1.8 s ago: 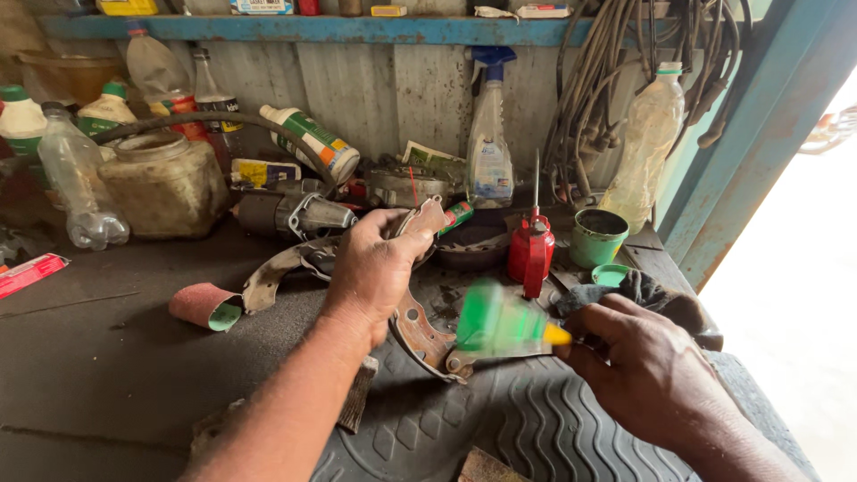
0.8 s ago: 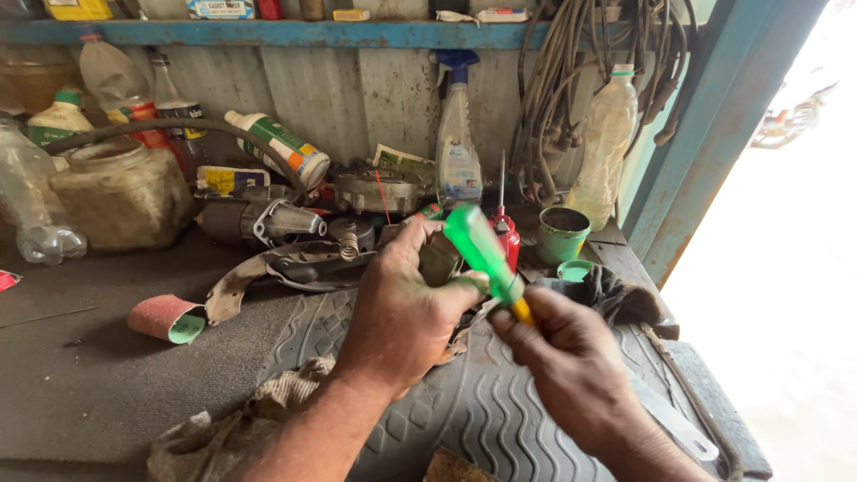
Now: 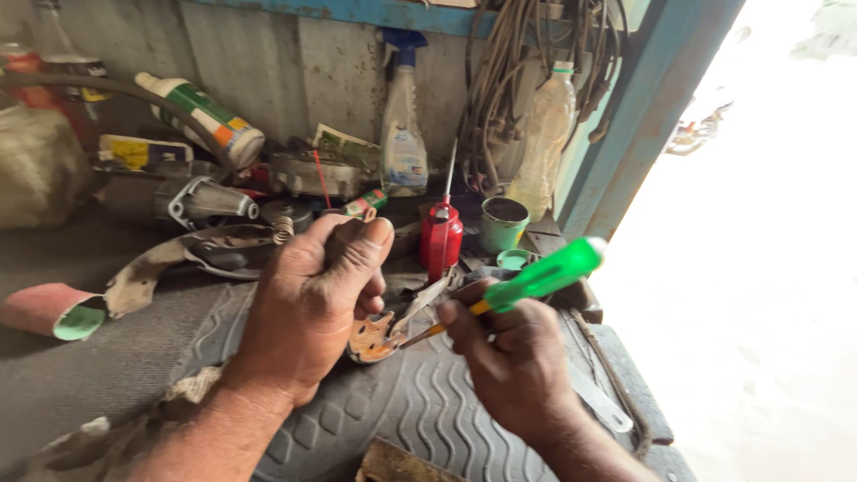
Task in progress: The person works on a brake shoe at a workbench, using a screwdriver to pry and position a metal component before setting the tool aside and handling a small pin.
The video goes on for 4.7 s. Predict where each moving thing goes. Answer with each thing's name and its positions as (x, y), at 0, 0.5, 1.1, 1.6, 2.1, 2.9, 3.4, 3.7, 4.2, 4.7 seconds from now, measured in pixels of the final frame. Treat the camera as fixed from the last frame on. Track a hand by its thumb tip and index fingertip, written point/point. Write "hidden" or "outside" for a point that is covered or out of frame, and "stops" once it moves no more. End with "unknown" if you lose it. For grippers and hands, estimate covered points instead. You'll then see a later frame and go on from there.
green-handled screwdriver: (501, 297) (505, 320) (502, 325) (486, 355) (490, 378) (467, 402) (465, 416) (466, 423) (479, 395) (484, 374)
rusty brake shoe with lever: (374, 331) (364, 336) (351, 342) (348, 345) (343, 349) (350, 351) stops
left hand: (378, 226)/(384, 258) (363, 220)/(372, 257) (366, 221)/(374, 247) (369, 219)/(379, 238) (368, 219)/(375, 245) (369, 224)/(373, 237) (368, 226)/(375, 244) (371, 224)/(378, 250) (369, 225)/(376, 246) (367, 224)/(374, 241)
right hand: (444, 313)/(447, 323) (432, 339)/(440, 333) (427, 342)/(436, 336) (405, 366)/(407, 351) (415, 375)/(413, 354) (403, 381)/(408, 370) (405, 394)/(405, 381) (405, 392)/(403, 380) (412, 375)/(414, 361) (412, 366)/(417, 355)

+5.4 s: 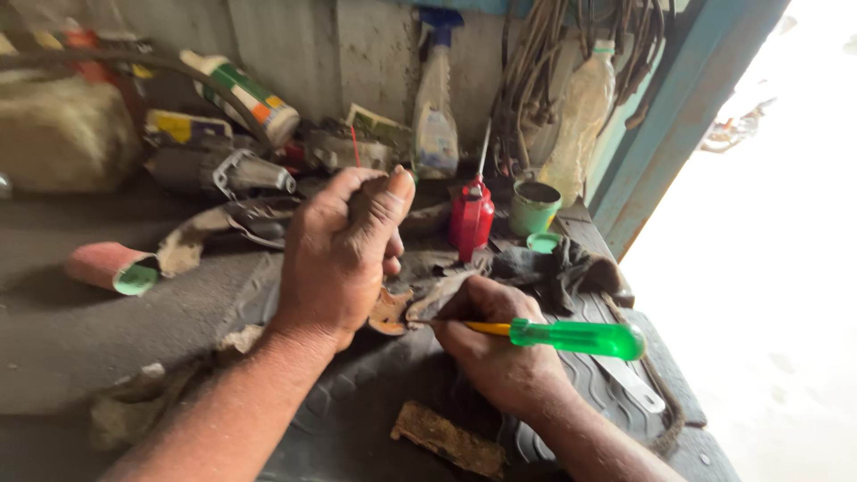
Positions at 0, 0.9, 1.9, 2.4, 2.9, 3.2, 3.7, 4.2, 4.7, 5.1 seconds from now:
green-handled screwdriver: (522, 332) (513, 326) (506, 359) (501, 383) (590, 296) (592, 247) (494, 285) (475, 265) stops
brown sandpaper strip: (449, 439) (449, 439) (449, 439) (449, 439) (449, 439) (449, 439) (449, 439) (415, 425) (446, 288) (417, 275)
right hand: (439, 325)/(446, 324) (431, 328)/(440, 319) (437, 334)/(435, 318) (442, 342)/(439, 322) (507, 309)/(517, 310) (536, 291)/(542, 294) (498, 301)/(526, 307) (432, 419)/(461, 408) (451, 306)/(449, 281) (431, 321)/(393, 277)

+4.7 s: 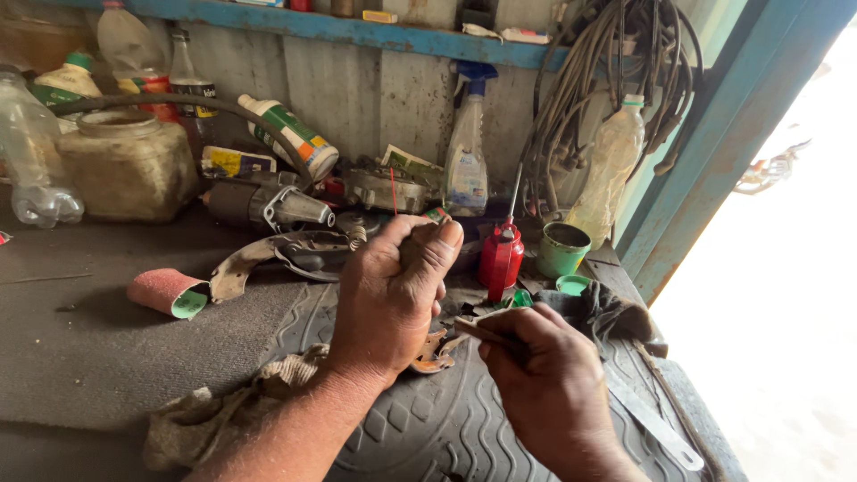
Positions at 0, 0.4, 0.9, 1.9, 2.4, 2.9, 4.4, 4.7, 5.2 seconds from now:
brown sandpaper strip: (482, 329) (456, 316) (455, 307) (453, 292) (476, 324) hidden (468, 320) (463, 330) hidden
right hand: (485, 347)/(484, 323) (466, 361)/(431, 317) (445, 362)/(434, 343) (474, 328)/(456, 307) (487, 353)/(448, 306) (483, 347)/(441, 303) (472, 321)/(490, 289) (477, 345)/(480, 336) (453, 325)/(460, 315)

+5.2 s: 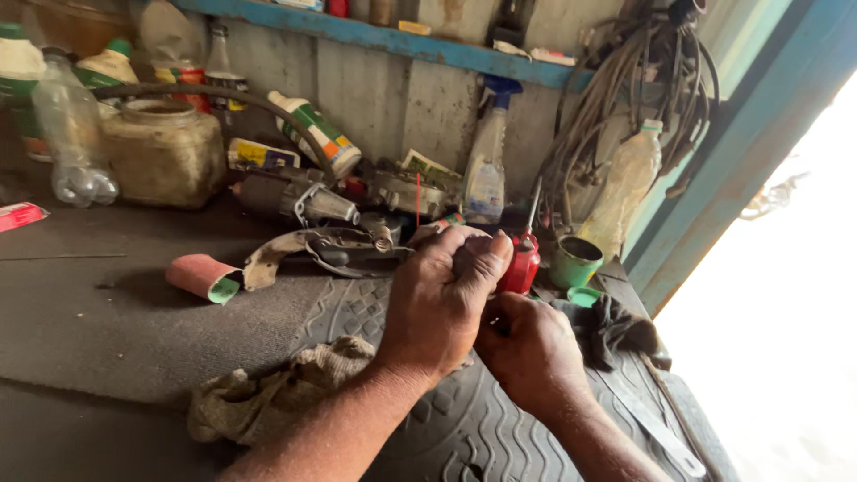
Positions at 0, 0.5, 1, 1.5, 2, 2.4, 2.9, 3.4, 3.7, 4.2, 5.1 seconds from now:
rusty brake shoe with lever: (466, 359) (466, 362) (470, 364) (473, 361) (467, 365) (469, 360) (473, 342) (463, 346) (463, 351) (457, 361) (464, 364)
brown sandpaper strip: hidden hidden hidden (484, 360) (476, 369) (484, 341) (493, 308) (480, 321) (477, 332) (478, 373) (485, 374)
left hand: (498, 243)/(498, 263) (499, 245)/(497, 264) (503, 248)/(504, 264) (507, 250)/(508, 265) (502, 246)/(503, 265) (505, 254)/(500, 270) (466, 261)/(472, 259) (458, 280)/(483, 245) (459, 285)/(487, 242) (463, 292)/(496, 244) (469, 298)/(499, 252)
right hand: (475, 328)/(481, 318) (474, 318)/(484, 321) (475, 327)/(481, 332) (473, 324)/(478, 338) (473, 329)/(471, 336) (473, 330)/(475, 328) (493, 311)/(503, 313) (490, 321)/(490, 321) (479, 336)/(482, 338) (459, 333)/(460, 337) (467, 332)/(459, 333)

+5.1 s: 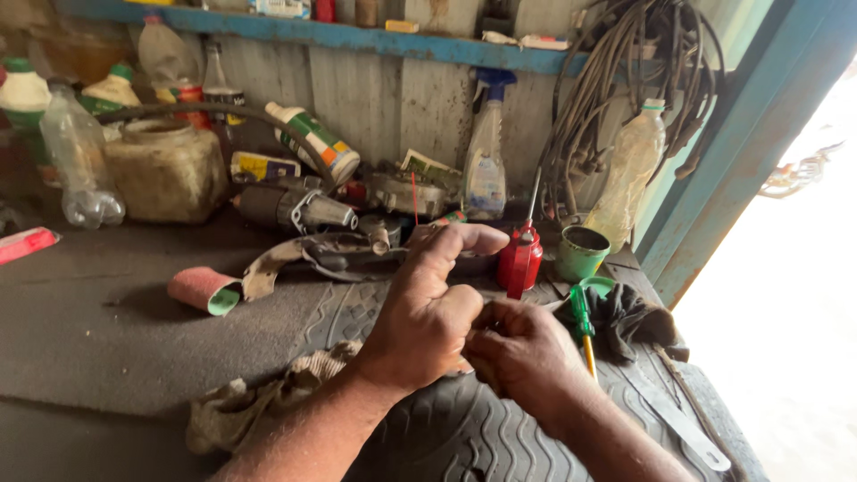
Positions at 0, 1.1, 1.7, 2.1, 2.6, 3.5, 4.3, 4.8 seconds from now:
rusty brake shoe with lever: (461, 364) (457, 345) (462, 334) (462, 339) (462, 353) (486, 318) (492, 315) (484, 322)
brown sandpaper strip: (487, 372) (486, 345) (495, 328) (483, 317) (485, 337) (489, 373) stops
left hand: (461, 296)/(490, 247) (451, 293)/(478, 207) (453, 286)/(482, 201) (448, 295)/(480, 209) (464, 301)/(496, 213) (470, 304)/(502, 218) (471, 303)/(505, 219) (466, 300)/(495, 213)
right hand: (466, 330)/(458, 332) (478, 303)/(483, 317) (483, 296)/(480, 305) (486, 325)/(484, 311) (465, 327)/(481, 322) (477, 330)/(477, 337) (474, 324)/(477, 327) (480, 329)/(483, 332)

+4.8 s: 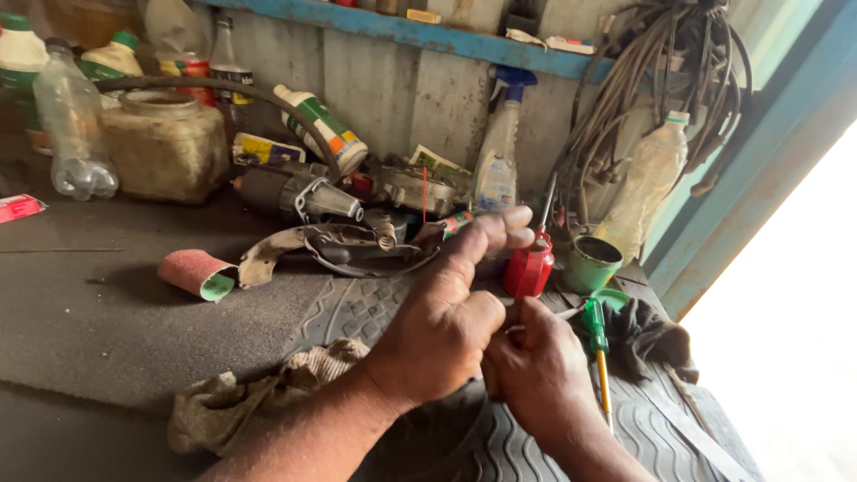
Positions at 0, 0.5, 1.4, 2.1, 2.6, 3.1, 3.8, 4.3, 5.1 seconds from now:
rusty brake shoe with lever: (503, 331) (475, 369) (477, 358) (453, 377) (450, 365) (456, 361) (423, 366) stops
brown sandpaper strip: (491, 378) (499, 379) (566, 336) (480, 388) (476, 363) (565, 330) (484, 327) (477, 325) (518, 314)
left hand: (487, 305)/(525, 218) (482, 302)/(518, 216) (507, 248)/(509, 251) (510, 244)/(513, 242) (494, 245)/(504, 238) (507, 253)/(500, 228) (500, 210)/(484, 209) (495, 213)/(482, 211) (502, 220)/(489, 207)
right hand: (490, 336)/(492, 339) (485, 337)/(490, 343) (562, 298)/(566, 296) (469, 336)/(478, 340) (474, 329)/(480, 321) (562, 298)/(561, 296) (484, 333)/(493, 329) (475, 333)/(488, 331) (519, 315)/(519, 318)

